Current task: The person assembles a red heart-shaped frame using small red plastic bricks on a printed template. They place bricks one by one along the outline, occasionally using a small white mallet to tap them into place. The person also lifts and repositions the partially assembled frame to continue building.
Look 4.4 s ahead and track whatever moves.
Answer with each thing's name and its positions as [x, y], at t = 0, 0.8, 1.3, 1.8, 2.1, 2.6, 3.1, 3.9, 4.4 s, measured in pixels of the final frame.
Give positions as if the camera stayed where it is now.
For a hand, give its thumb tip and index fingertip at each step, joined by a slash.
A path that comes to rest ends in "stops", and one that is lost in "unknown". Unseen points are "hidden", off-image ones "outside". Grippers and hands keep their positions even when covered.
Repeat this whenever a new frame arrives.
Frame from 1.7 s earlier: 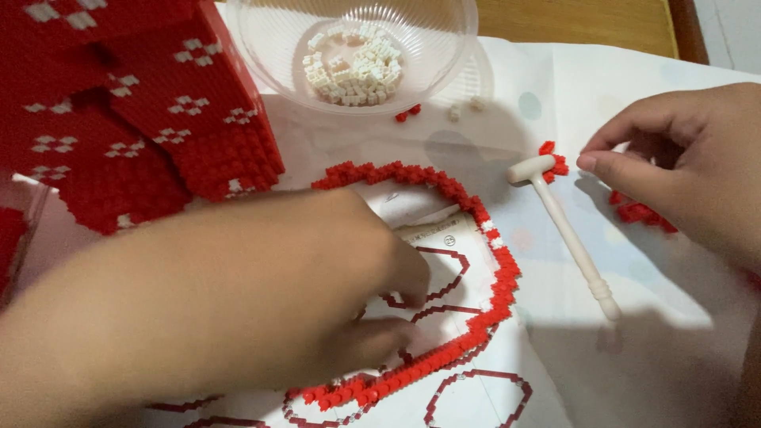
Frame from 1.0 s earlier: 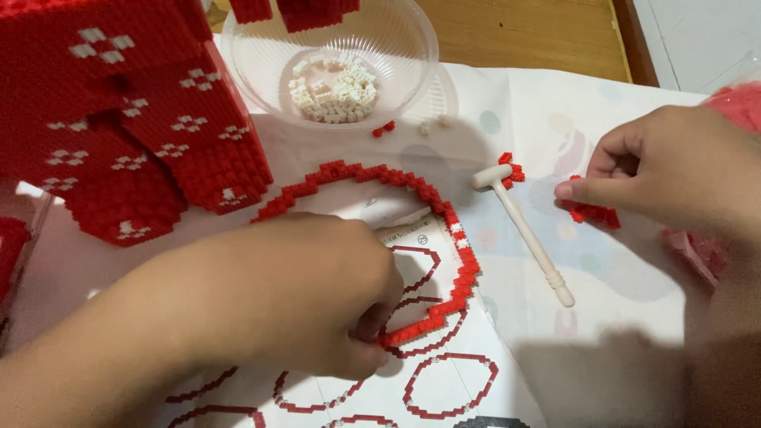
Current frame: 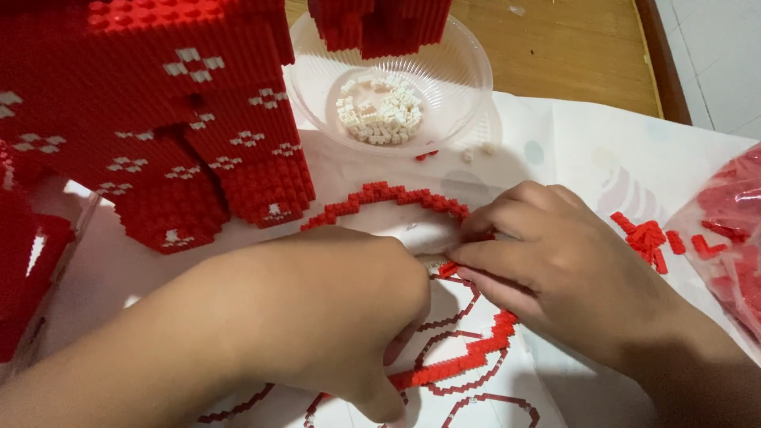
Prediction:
red brick ring frame: [449, 207] [457, 213] [473, 231] [470, 231] [470, 231] [471, 231] [470, 229] stops
small red brick: [448, 270] [455, 272] [469, 320] [465, 352] [461, 353] [461, 350] [458, 349] hidden hidden
left hand: [386, 424]/[359, 366] [405, 391]/[342, 344] [400, 388]/[325, 339] [401, 381]/[336, 332] [399, 380]/[341, 337] [398, 379]/[335, 332] [398, 374]/[327, 326] [401, 372]/[326, 324] [399, 386]/[335, 336]
right hand: [459, 275]/[451, 261] [465, 281]/[459, 272] [465, 334]/[470, 322] [469, 354]/[476, 355] [466, 357]/[480, 362] [470, 354]/[487, 363] [467, 356]/[503, 363] [461, 350]/[485, 356] [470, 343]/[497, 366]

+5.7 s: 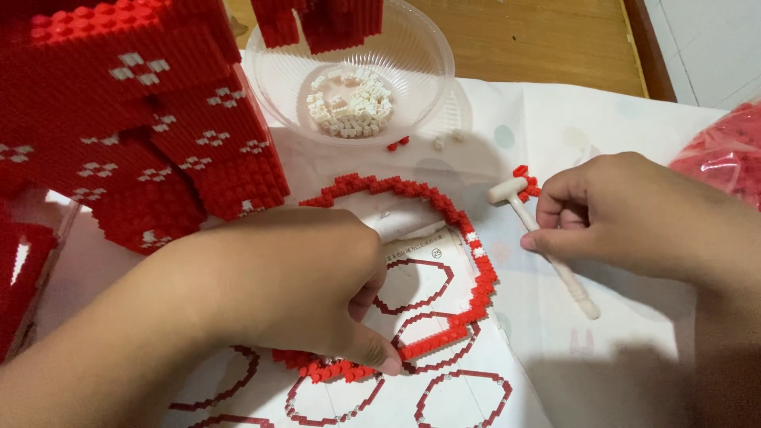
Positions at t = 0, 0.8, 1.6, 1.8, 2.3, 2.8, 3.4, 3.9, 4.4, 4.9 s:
red brick ring frame: [466, 226] [467, 229] [470, 225] [469, 224] [471, 222] [442, 203] [451, 217] [455, 225] [452, 222] [463, 211]
small white mallet: [542, 243] [516, 201] [500, 179] stops
small red brick: hidden hidden hidden hidden [521, 173] [429, 261] [450, 293] [448, 329] hidden hidden
left hand: [391, 376]/[323, 332] [394, 372]/[324, 332] [361, 389]/[317, 343] [354, 398]/[319, 351] [350, 390]/[298, 345] [343, 392]/[278, 342] [412, 384]/[309, 331] [411, 377]/[355, 336] [418, 371]/[385, 349] [400, 363]/[378, 359]
right hand: [527, 244]/[572, 251] [521, 157]/[569, 205] [580, 195]/[617, 209] [584, 196]/[611, 206] [516, 178]/[526, 175] [431, 271]/[427, 257] [456, 296]/[457, 296] [456, 338]/[449, 329] [460, 325]/[448, 331] [468, 331]/[472, 327]

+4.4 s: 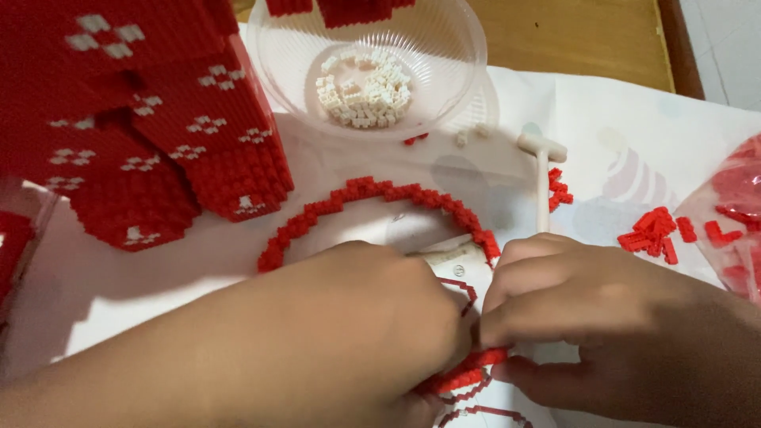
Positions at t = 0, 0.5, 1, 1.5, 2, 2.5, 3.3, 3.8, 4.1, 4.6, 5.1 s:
red brick ring frame: [480, 235] [497, 227] [470, 232] [472, 232] [470, 230] [468, 227] [470, 225] [470, 227] [478, 244] [502, 262] [506, 265]
left hand: [435, 402]/[399, 374] [417, 396]/[392, 389] [403, 427]/[395, 390] [398, 427]/[396, 397] [404, 426]/[395, 390] [404, 425]/[384, 390] [402, 414]/[383, 383] [403, 415]/[386, 383] [414, 419]/[390, 385] [423, 420]/[395, 378] [426, 421]/[405, 376]
right hand: [486, 355]/[472, 361] [498, 367]/[503, 363] [469, 406]/[456, 397] outside/[448, 405] [465, 411]/[444, 393] [476, 396]/[446, 394] [477, 380]/[445, 389] [469, 379]/[446, 398] [464, 391]/[443, 373] [482, 368]/[478, 366] [486, 375]/[479, 376]

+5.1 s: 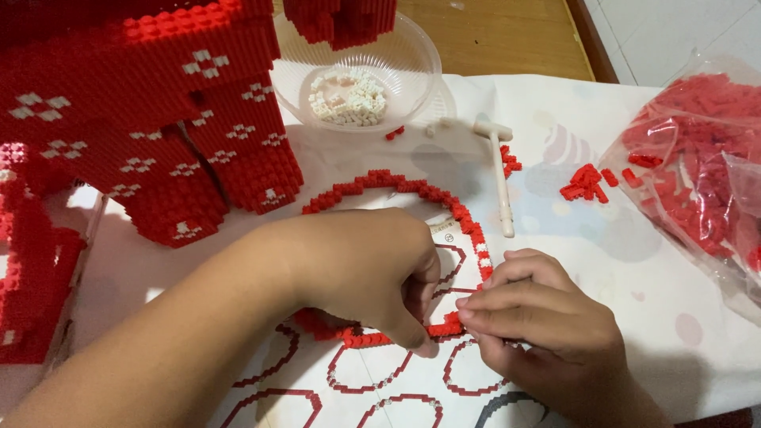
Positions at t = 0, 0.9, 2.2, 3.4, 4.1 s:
left hand: [428, 357]/[406, 328] [430, 357]/[408, 331] [438, 344]/[380, 320] [449, 324]/[392, 316] [441, 371]/[399, 329]
right hand: [471, 322]/[465, 322] [475, 332]/[476, 338] [472, 327]/[469, 330] [483, 325]/[490, 346] [535, 239]/[543, 237]

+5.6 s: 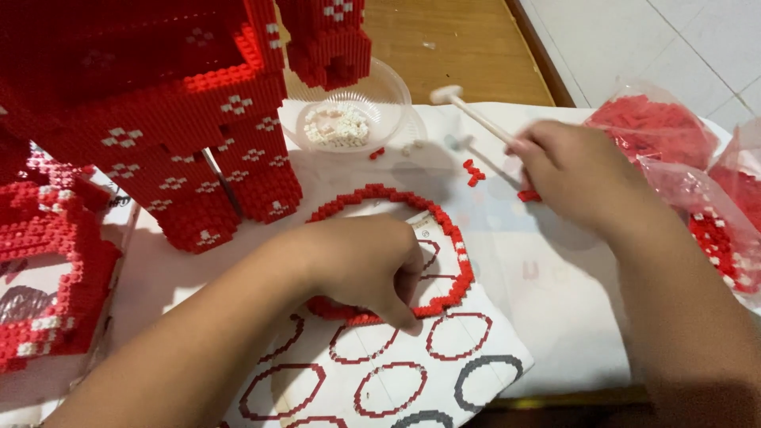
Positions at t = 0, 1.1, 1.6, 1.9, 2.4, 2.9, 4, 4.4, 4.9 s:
red brick ring frame: [452, 232] [438, 211] [424, 195] [432, 239] [420, 225] [417, 229] [409, 228] [408, 221] [407, 219]
small white mallet: [485, 124] [442, 133] stops
tiny red brick: [373, 156] [373, 156] [373, 156] [373, 156] [373, 156] hidden [379, 183] [398, 185] [407, 190]
left hand: [413, 332]/[392, 310] [415, 272]/[377, 273] [358, 235]/[365, 244] [358, 224]/[343, 246] [338, 217]/[329, 227] [357, 253]/[354, 259] [420, 337]/[379, 305] [413, 328]/[371, 301] [413, 326]/[371, 299]
right hand: [516, 143]/[520, 172] [489, 152]/[513, 167] [430, 215]/[465, 215] [398, 229]/[431, 227] [396, 196]/[381, 175] [383, 200]/[363, 173] [390, 191]/[372, 185] [397, 201]/[399, 186] [417, 198]/[403, 191]

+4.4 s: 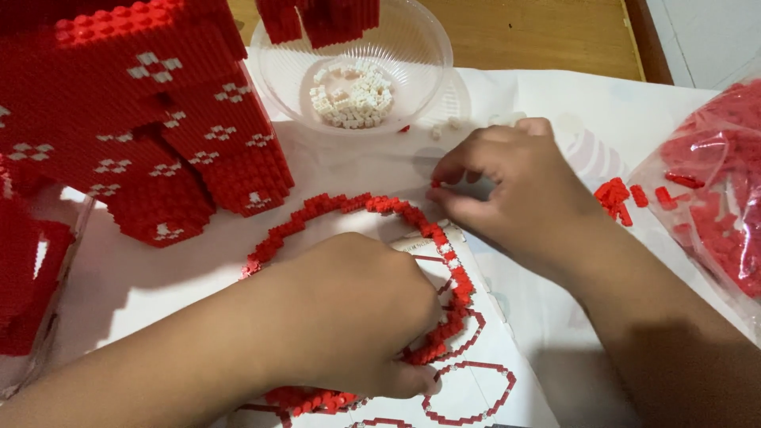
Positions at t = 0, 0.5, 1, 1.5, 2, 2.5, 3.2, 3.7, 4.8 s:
red brick ring frame: [442, 241] [441, 240] [441, 234] [440, 229] [425, 234] [414, 237] [406, 253] [422, 252] [413, 248]
tiny red brick: [435, 184] [446, 191] [448, 203] [453, 201] [445, 308] [465, 326] [461, 338] [470, 319] [481, 274]
left hand: [429, 384]/[381, 336] [430, 384]/[381, 337] [424, 380]/[373, 343] [378, 368]/[364, 346] [408, 381]/[355, 337] [375, 381]/[353, 355] [334, 230]/[338, 240] [344, 234]/[374, 231] [387, 404]/[345, 339]
right hand: [432, 204]/[438, 185] [458, 203]/[442, 191] [456, 206]/[447, 204] [459, 210]/[452, 205] [461, 312]/[452, 317] [490, 324]/[469, 331] [479, 353]/[489, 342] [486, 322]/[491, 324] [494, 288]/[512, 281]

